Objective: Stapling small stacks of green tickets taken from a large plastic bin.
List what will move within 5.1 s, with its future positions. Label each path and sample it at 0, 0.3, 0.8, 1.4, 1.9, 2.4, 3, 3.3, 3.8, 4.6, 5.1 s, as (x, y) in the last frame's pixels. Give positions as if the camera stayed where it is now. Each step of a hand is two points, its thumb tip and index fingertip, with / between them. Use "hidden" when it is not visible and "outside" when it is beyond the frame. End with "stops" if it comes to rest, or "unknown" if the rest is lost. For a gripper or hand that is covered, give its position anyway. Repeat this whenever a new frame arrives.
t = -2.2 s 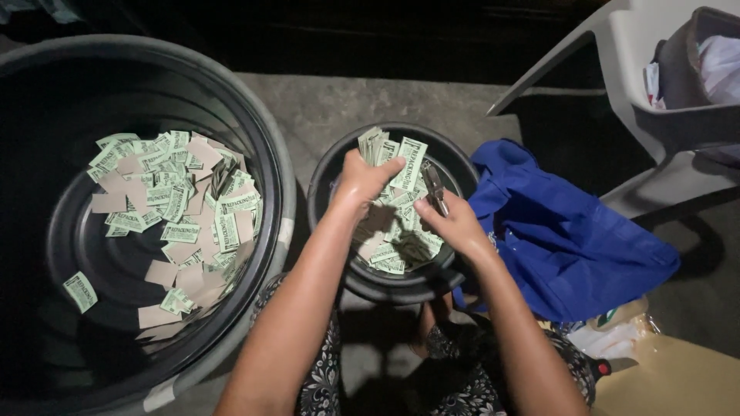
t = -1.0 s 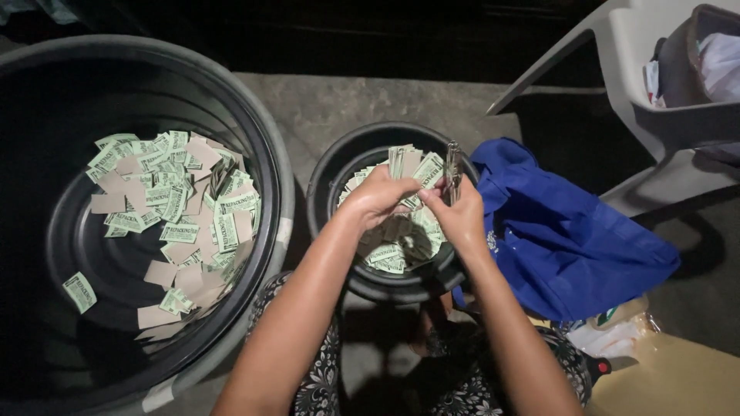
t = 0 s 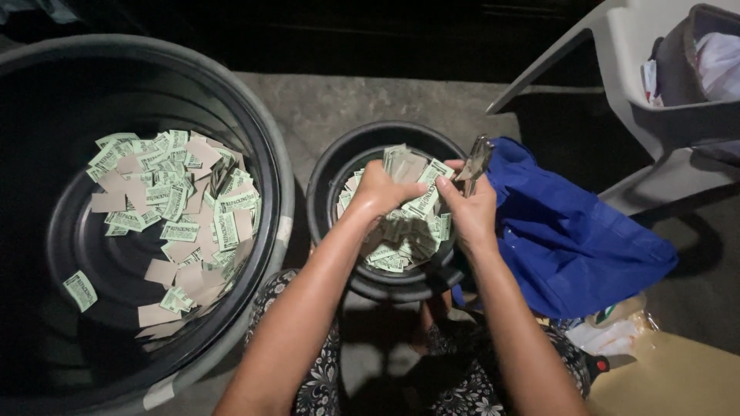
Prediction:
metal stapler: (476, 165) (481, 167) (485, 163) (431, 188) (438, 182) (484, 166) (427, 193) (428, 192) (471, 162) (480, 161) (477, 165)
stack of green tickets: (405, 169) (408, 173) (408, 172) (387, 155) (379, 153) (408, 166) (384, 151) (385, 150) (410, 176) (412, 172) (402, 164)
left hand: (427, 192)/(407, 177) (431, 188)/(423, 182) (431, 183)/(425, 177) (404, 157)/(393, 159) (406, 154)/(392, 160) (423, 194)/(415, 179) (401, 147)/(393, 151) (403, 155)/(393, 158) (438, 203)/(421, 186) (442, 178)/(430, 189) (425, 173)/(411, 172)
right hand: (439, 180)/(451, 165) (443, 180)/(455, 170) (449, 177)/(458, 168) (409, 192)/(420, 203) (419, 196)/(427, 199) (445, 181)/(460, 161) (406, 203)/(418, 206) (408, 202)/(425, 214) (441, 171)/(451, 160) (443, 175)/(449, 165) (441, 176)/(447, 168)

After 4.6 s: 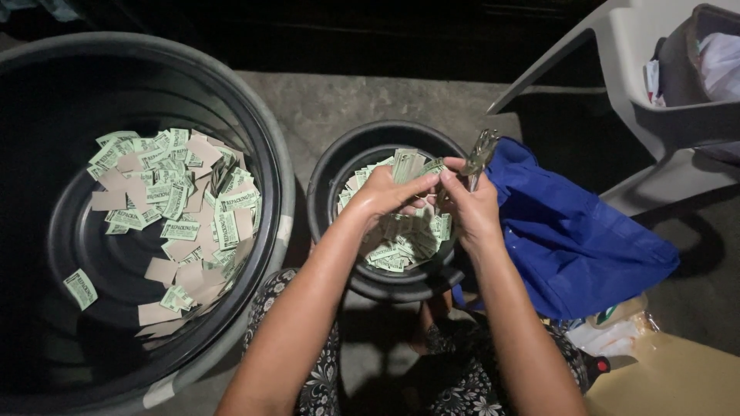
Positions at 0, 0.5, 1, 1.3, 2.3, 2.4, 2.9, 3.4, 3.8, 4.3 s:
metal stapler: (480, 159) (477, 163) (432, 186) (443, 177) (464, 167) (451, 169) (426, 187) (452, 173) (445, 172) (444, 172)
stack of green tickets: (412, 170) (402, 162) (389, 152) (381, 149) (404, 164) (389, 155) (382, 152) (392, 160) (402, 161) (405, 163)
left hand: (442, 177)/(430, 187) (425, 171)/(411, 171) (408, 154)/(395, 157) (400, 146)/(388, 157) (426, 170)/(412, 173) (412, 159)/(392, 162) (399, 155)/(387, 160) (409, 155)/(409, 159) (426, 167)/(427, 158) (418, 176)/(420, 167)
right hand: (443, 173)/(449, 163) (441, 174)/(447, 167) (409, 192)/(428, 210) (425, 191)/(430, 197) (437, 179)/(442, 174) (426, 190)/(431, 183) (407, 195)/(422, 211) (422, 187)/(432, 179) (404, 192)/(421, 175) (404, 196)/(424, 177)

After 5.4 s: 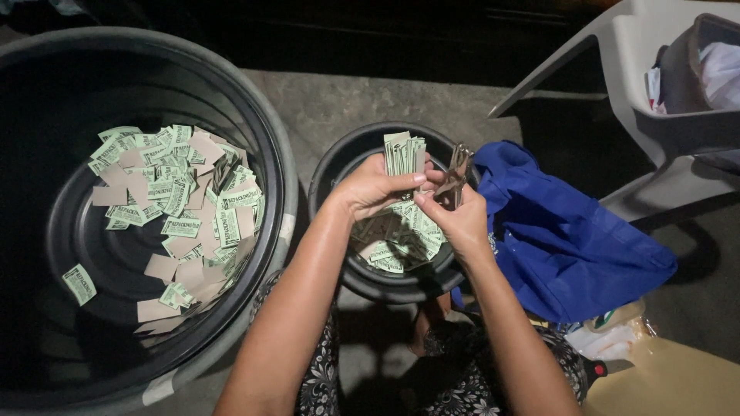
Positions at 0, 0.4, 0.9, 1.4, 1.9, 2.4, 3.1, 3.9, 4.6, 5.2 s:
metal stapler: (457, 174) (453, 178) (467, 173) (461, 175) (454, 176) (441, 204) (458, 190) (457, 179) (438, 195) (439, 193)
stack of green tickets: (405, 162) (404, 159) (402, 158) (416, 161) (417, 167) (417, 206) (400, 162) (411, 164) (396, 158) (401, 160)
left hand: (430, 181)/(431, 160) (430, 178)/(430, 161) (414, 166)/(407, 161) (429, 172)/(424, 164) (409, 179)/(406, 176) (434, 246)/(431, 221) (418, 140)/(413, 170) (433, 166)/(413, 167) (416, 167)/(395, 162) (419, 162)/(407, 160)
right hand: (415, 195)/(433, 170) (409, 203)/(428, 175) (437, 190)/(438, 181) (433, 189)/(437, 192) (419, 198)/(437, 191) (422, 223)/(428, 190) (415, 212)/(445, 179) (434, 200)/(435, 189) (417, 206)/(431, 218) (419, 203)/(427, 207)

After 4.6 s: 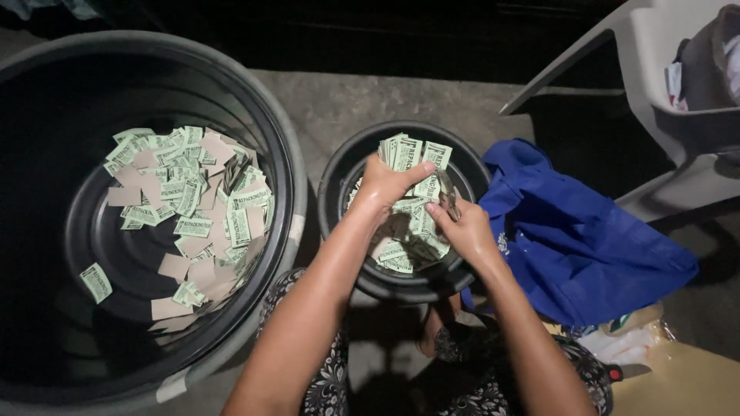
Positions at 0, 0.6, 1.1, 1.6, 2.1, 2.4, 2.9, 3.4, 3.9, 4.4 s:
metal stapler: (447, 195) (448, 193) (451, 190) (490, 169) (510, 168) (487, 168) (445, 191) (457, 184) (468, 178) (494, 170)
stack of green tickets: (405, 158) (409, 160) (405, 159) (432, 185) (431, 178) (416, 166) (400, 155) (399, 153) (415, 169) (431, 180)
left hand: (425, 167)/(404, 162) (428, 162)/(416, 160) (424, 176)/(400, 164) (458, 201)/(450, 186) (453, 187)/(446, 182) (436, 171)/(424, 169) (420, 157)/(409, 156) (424, 150)/(409, 155) (440, 180)/(429, 177) (448, 190)/(444, 186)
right hand: (426, 207)/(440, 218) (428, 204)/(436, 207) (425, 203)/(439, 215) (452, 182)/(464, 176) (469, 170)/(478, 174) (460, 176)/(462, 179) (424, 191)/(435, 204) (428, 198)/(439, 206) (433, 195)/(445, 185) (456, 183)/(463, 181)

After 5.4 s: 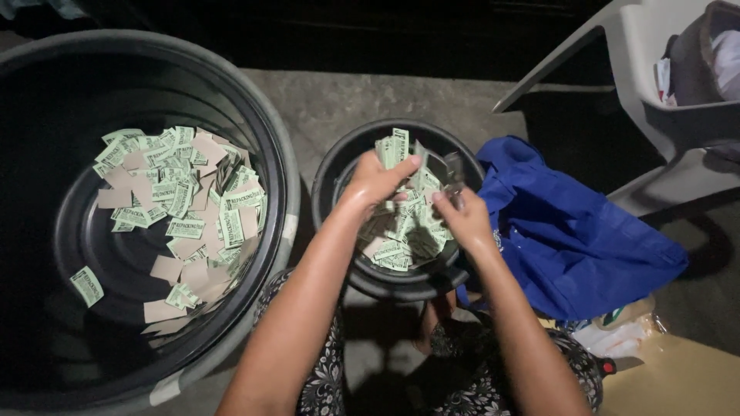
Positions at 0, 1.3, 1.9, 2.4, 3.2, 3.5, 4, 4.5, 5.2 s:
metal stapler: (454, 181) (434, 188) (465, 168) (434, 186) (444, 181) (435, 188) (437, 187) (433, 188) (440, 186)
stack of green tickets: (394, 154) (394, 155) (412, 168) (396, 153) (400, 158) (399, 155) (396, 153) (396, 155) (391, 157)
left hand: (413, 159)/(402, 163) (415, 159)/(405, 159) (425, 171)/(423, 170) (412, 158)/(393, 158) (411, 159)/(412, 161) (413, 160)/(397, 158) (416, 152)/(403, 157) (412, 158)/(395, 155) (403, 148)/(410, 156)
right hand: (428, 196)/(439, 205) (416, 198)/(429, 214) (438, 180)/(442, 173) (415, 198)/(423, 197) (420, 198)/(428, 198) (412, 197)/(421, 199) (416, 194)/(428, 204) (410, 194)/(420, 199) (422, 194)/(432, 201)

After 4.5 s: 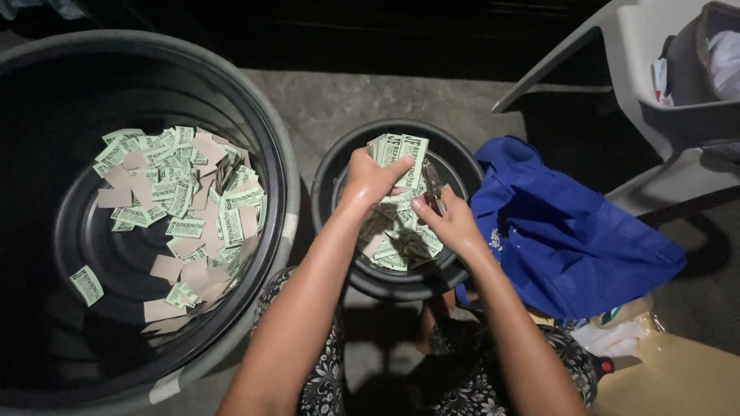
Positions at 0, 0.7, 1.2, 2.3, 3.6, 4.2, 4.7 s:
metal stapler: (434, 188) (440, 187) (430, 193) (476, 168) (428, 201) (469, 172) (441, 188)
stack of green tickets: (397, 156) (391, 158) (396, 156) (418, 181) (394, 155) (408, 173) (402, 159)
left hand: (412, 159)/(396, 156) (404, 149)/(410, 157) (413, 161)/(394, 163) (438, 192)/(428, 187) (413, 163)/(397, 158) (423, 180)/(410, 197) (419, 156)/(406, 164)
right hand: (411, 195)/(420, 199) (422, 195)/(432, 202) (406, 201)/(418, 208) (434, 183)/(448, 173) (409, 214)/(424, 221) (443, 184)/(453, 168) (414, 200)/(423, 204)

